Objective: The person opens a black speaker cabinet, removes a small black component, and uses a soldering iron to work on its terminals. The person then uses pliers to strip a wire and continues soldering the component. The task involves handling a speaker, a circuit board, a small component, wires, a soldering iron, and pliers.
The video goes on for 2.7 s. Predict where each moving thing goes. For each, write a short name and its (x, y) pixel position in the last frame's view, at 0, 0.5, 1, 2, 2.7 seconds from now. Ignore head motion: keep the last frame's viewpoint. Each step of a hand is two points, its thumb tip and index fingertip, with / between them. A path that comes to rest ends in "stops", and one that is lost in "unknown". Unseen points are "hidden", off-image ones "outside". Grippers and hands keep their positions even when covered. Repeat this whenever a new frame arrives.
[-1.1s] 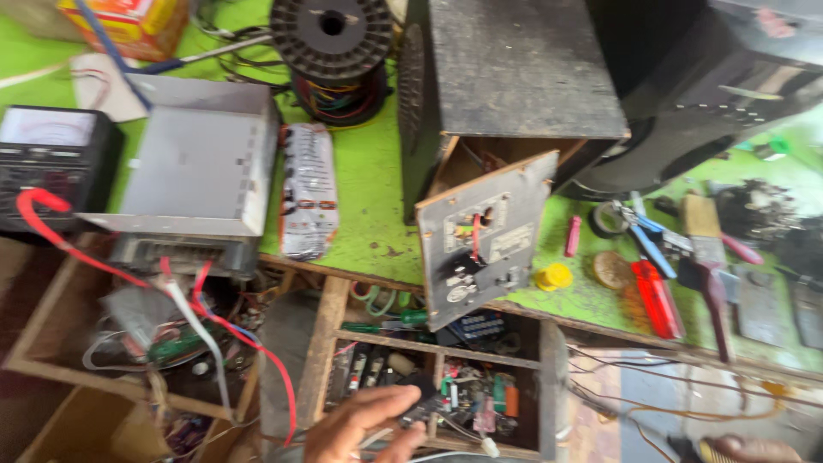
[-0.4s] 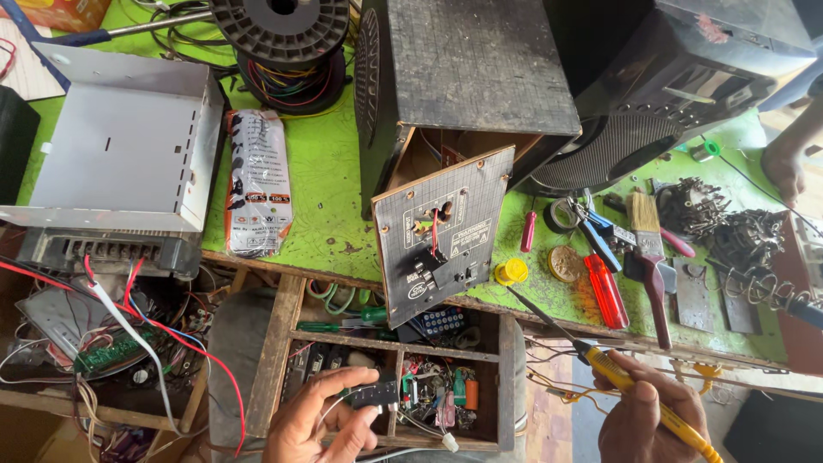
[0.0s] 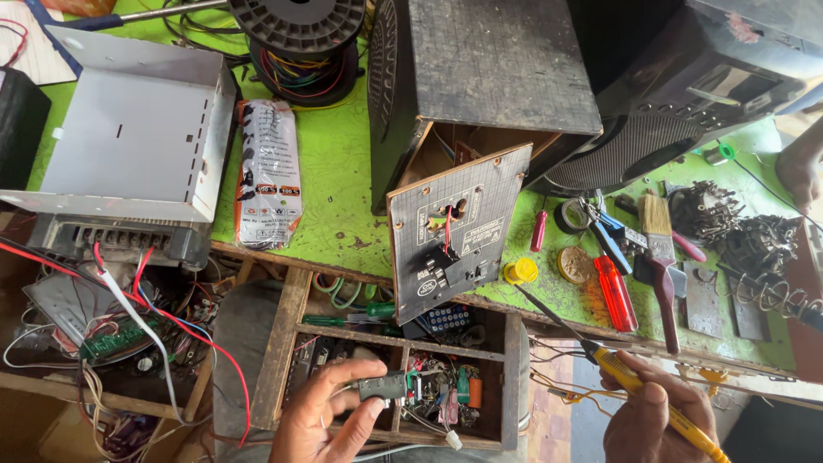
small black electronic component: (382, 386) (383, 389) (390, 395) stops
left hand: (377, 404)/(375, 366) (379, 407)/(377, 377) (382, 410)/(385, 380) stops

